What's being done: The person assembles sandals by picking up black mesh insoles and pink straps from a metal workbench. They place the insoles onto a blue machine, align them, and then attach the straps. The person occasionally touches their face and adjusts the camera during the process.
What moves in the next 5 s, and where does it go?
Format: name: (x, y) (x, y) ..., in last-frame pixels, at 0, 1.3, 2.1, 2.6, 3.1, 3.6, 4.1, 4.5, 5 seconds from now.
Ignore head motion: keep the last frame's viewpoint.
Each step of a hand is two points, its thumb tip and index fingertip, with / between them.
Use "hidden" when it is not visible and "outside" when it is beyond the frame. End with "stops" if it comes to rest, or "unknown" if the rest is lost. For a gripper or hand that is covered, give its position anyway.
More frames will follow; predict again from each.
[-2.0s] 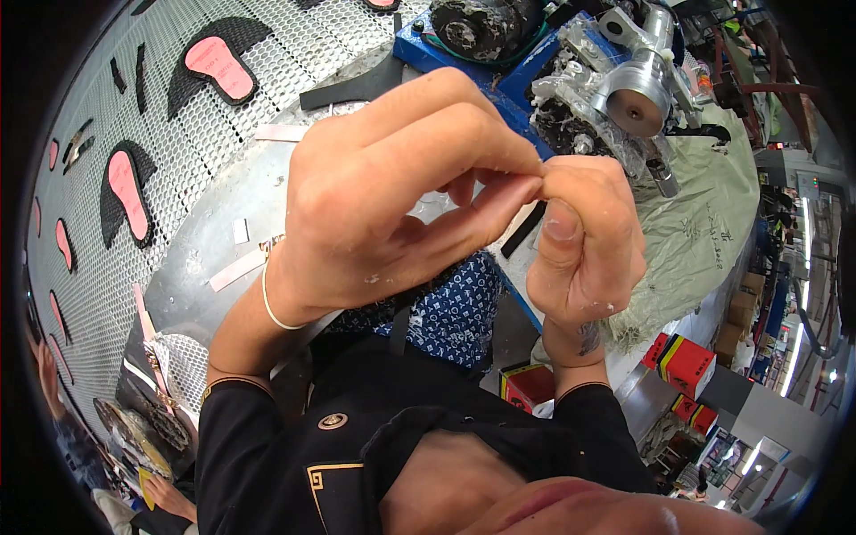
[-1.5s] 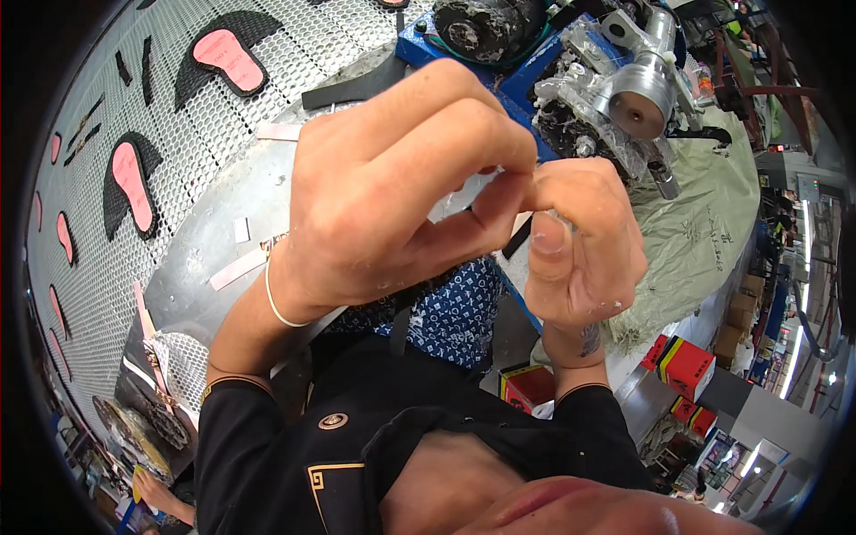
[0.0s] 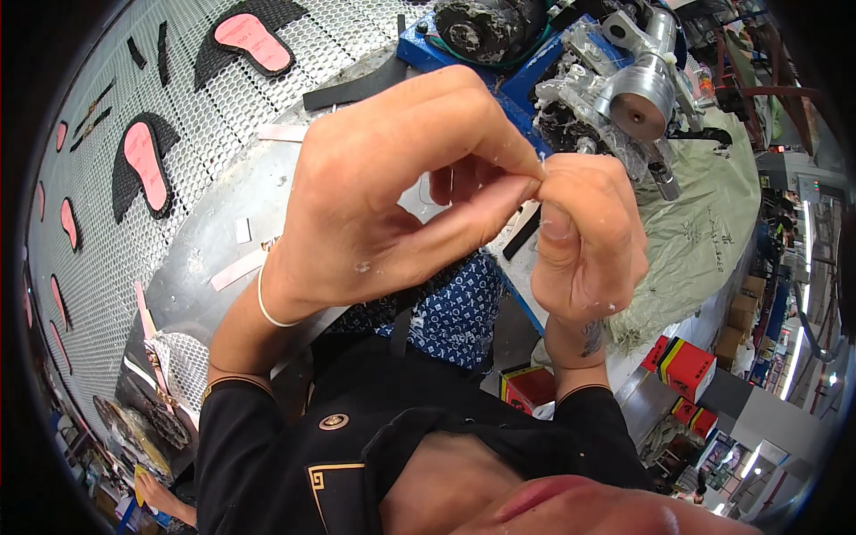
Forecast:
left hand: (489, 183)/(519, 165) (472, 178)/(498, 158) (453, 182)/(479, 183) (472, 270)/(500, 241) (416, 286)/(463, 241) (425, 274)/(458, 238) (433, 216)/(442, 205) (452, 260)/(468, 238) (456, 248)/(470, 224)
right hand: (520, 190)/(542, 178) (724, 308)/(484, 107) (613, 391)/(453, 114) (402, 368)/(435, 116) (410, 307)/(452, 110) (403, 313)/(442, 121) (386, 344)/(415, 142) (386, 327)/(416, 139) (387, 322)/(416, 145)

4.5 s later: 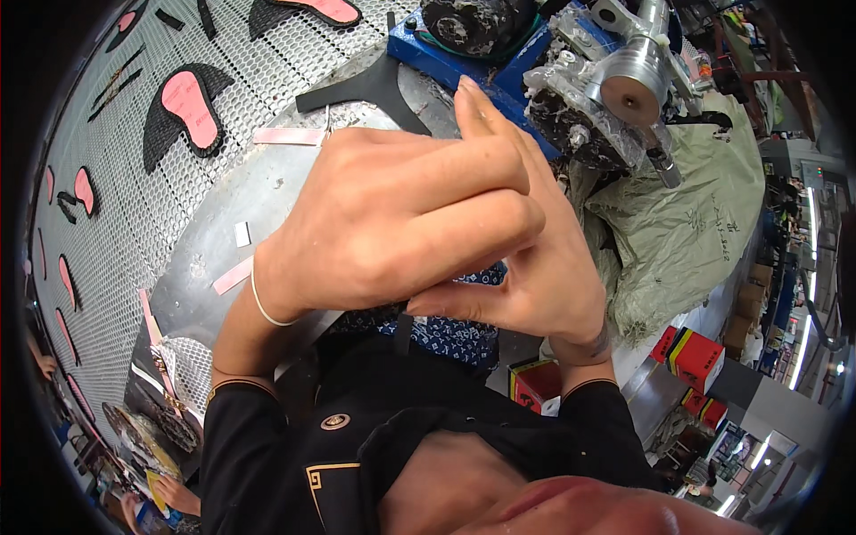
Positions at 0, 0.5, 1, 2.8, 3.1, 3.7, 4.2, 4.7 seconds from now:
left hand: (490, 235)/(509, 210) (493, 223)/(512, 196) (476, 173)/(472, 163) (403, 232)/(474, 175) (446, 256)/(450, 223) (330, 173)/(358, 202) (331, 172)/(342, 126) (349, 251)/(325, 262)
right hand: (420, 309)/(452, 113) (421, 303)/(450, 119) (441, 261)/(469, 167) (484, 226)/(486, 210) (464, 253)/(458, 230) (517, 356)/(476, 196) (732, 472)/(533, 75) (431, 365)/(404, 283)

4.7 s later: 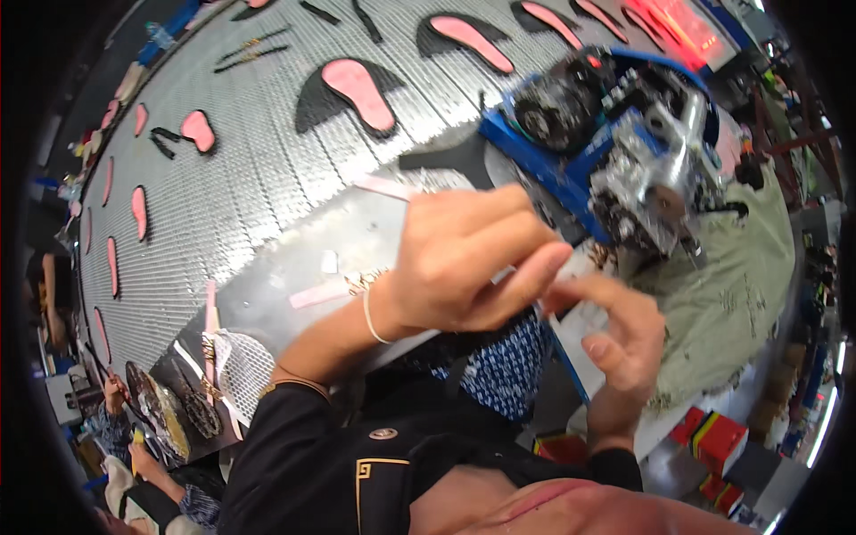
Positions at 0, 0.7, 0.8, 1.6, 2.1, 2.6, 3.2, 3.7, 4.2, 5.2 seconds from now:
green woven sack: (722, 294) (722, 294) (722, 294) (726, 298) (734, 326) (744, 339) (735, 338) (700, 363) (696, 333) (688, 294)
left hand: (556, 245)/(538, 249) (557, 320)/(567, 319) (566, 343)/(578, 340) (660, 360)/(680, 309) (743, 289)/(731, 237) (763, 266)/(757, 212) (751, 286)/(762, 236) (799, 255)/(802, 236) unknown
right hand: (583, 345)/(561, 287) (725, 329)/(720, 319) (783, 341)/(776, 332) (780, 335)/(782, 334) (763, 410)/(763, 409) (779, 438)/(777, 437) (800, 367)/(797, 364) (732, 328)/(748, 316) (747, 351)/(752, 353) (749, 297)/(741, 303)

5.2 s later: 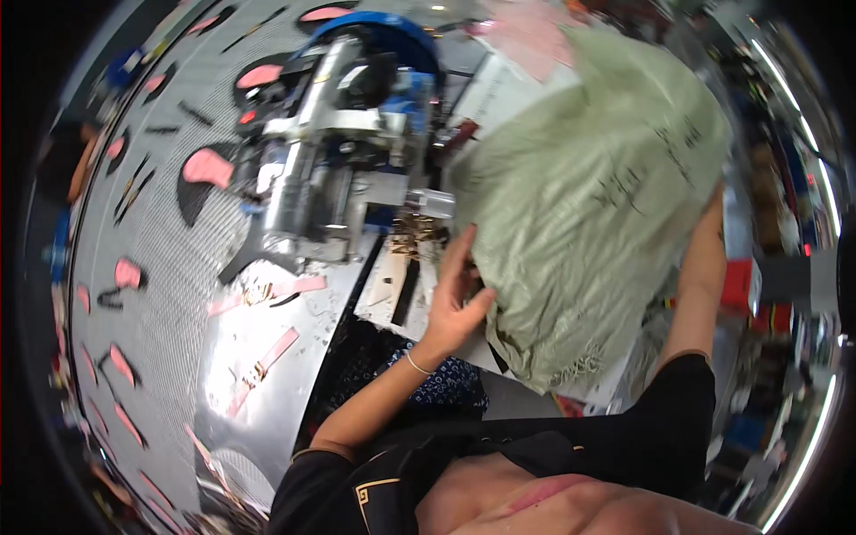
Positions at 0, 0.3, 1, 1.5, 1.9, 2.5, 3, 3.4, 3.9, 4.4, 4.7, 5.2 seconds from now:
green woven sack: (595, 207) (601, 196) (668, 149) (655, 157) (596, 142) (571, 110) stops
bunch of black mesh pieces: (576, 337) (576, 337) (576, 337) (576, 337) (576, 337) (577, 233) (574, 215) (645, 263) (601, 247) (535, 210) (624, 200) (530, 240)
left hand: (493, 294)/(469, 228) (503, 291)/(475, 225) (545, 194)/(521, 176) (550, 204)/(517, 160) (576, 146)/(523, 102) (538, 179)/(503, 140) (522, 184)/(518, 139) (498, 276)/(496, 222) (487, 275)/(476, 230) stops
right hand: (709, 156)/(703, 163) (717, 66)/(709, 64) (799, 107)/(794, 102) (774, 49)/(769, 52) (711, 101)/(715, 88) (598, 205)/(610, 200) (582, 212)/(591, 199) (664, 273)/(678, 260) (622, 229)/(622, 208) (552, 207)/(575, 188) (651, 211)/(667, 186) (553, 249)/(564, 238)

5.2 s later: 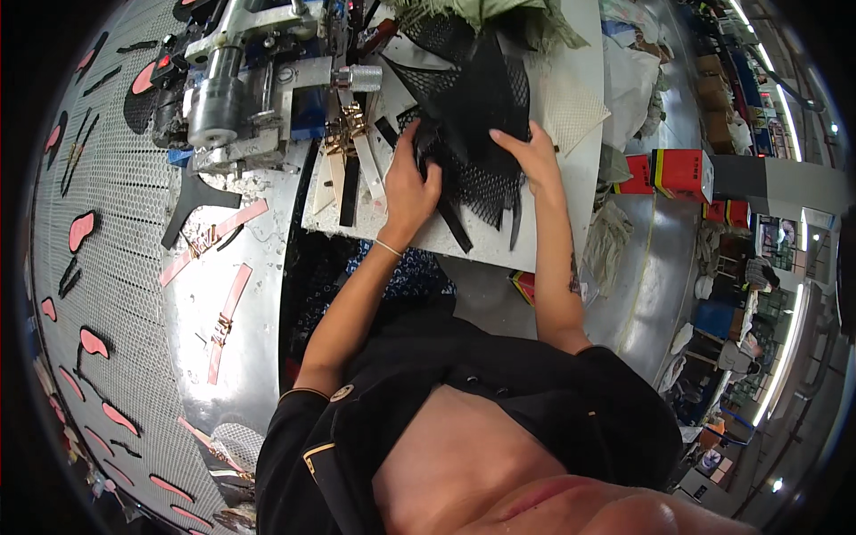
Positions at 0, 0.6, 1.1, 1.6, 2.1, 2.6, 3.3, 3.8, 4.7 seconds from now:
bunch of black mesh pieces: (471, 120) (569, 94) (662, 72) hidden hidden hidden hidden hidden hidden
black mesh shoe upper: (435, 33) (435, 33) (435, 33) hidden hidden hidden hidden (424, 31) (415, 22)
black studded strap: (515, 227) (515, 227) (519, 121) (404, 116) stops
left hand: (429, 163)/(416, 122) (427, 155)/(411, 121) (472, 153)/(468, 153) (393, 273)/(394, 263) (378, 265)/(382, 260) (383, 269)/(390, 264) (368, 270)/(377, 256) (343, 276)/(355, 250) (360, 260)/(375, 237)
right hand: (494, 133)/(504, 124) (575, 104)/(592, 87) (685, 93)/(683, 79) unknown

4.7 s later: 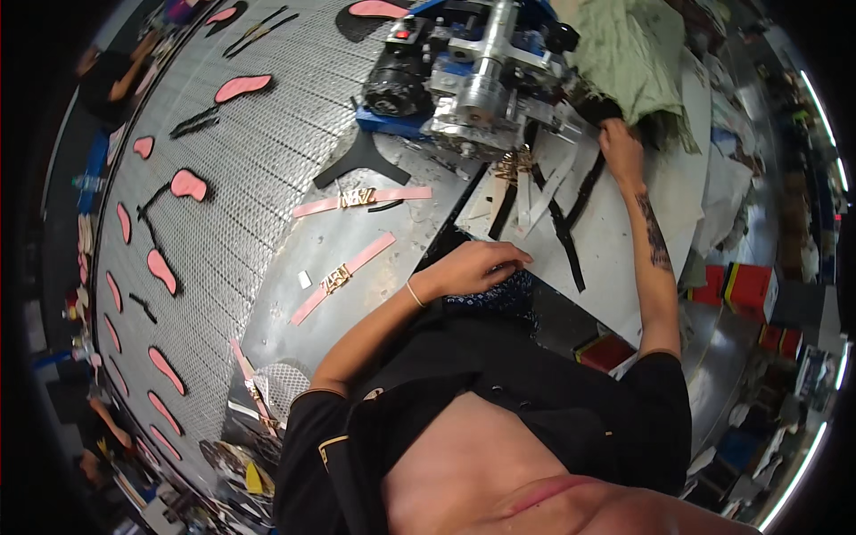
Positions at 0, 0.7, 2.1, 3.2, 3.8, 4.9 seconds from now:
black mesh shoe upper: (598, 110) (558, 212) (461, 201) (246, 115) (277, 87) (277, 87)
pink insole with black edge: (242, 88) (242, 88) (242, 88) (242, 88) (237, 72) (294, 103)
left hand: (510, 271)/(529, 259) (532, 232)/(547, 206) (486, 244)/(515, 266) (270, 117)/(241, 105) (280, 56)/(246, 60) (306, 163)/(258, 140)
right hand: (607, 132)/(606, 126) (599, 227)/(624, 191) (549, 165)/(545, 152) (478, 231)/(472, 227) (485, 247)/(481, 247) (601, 140)/(604, 131)

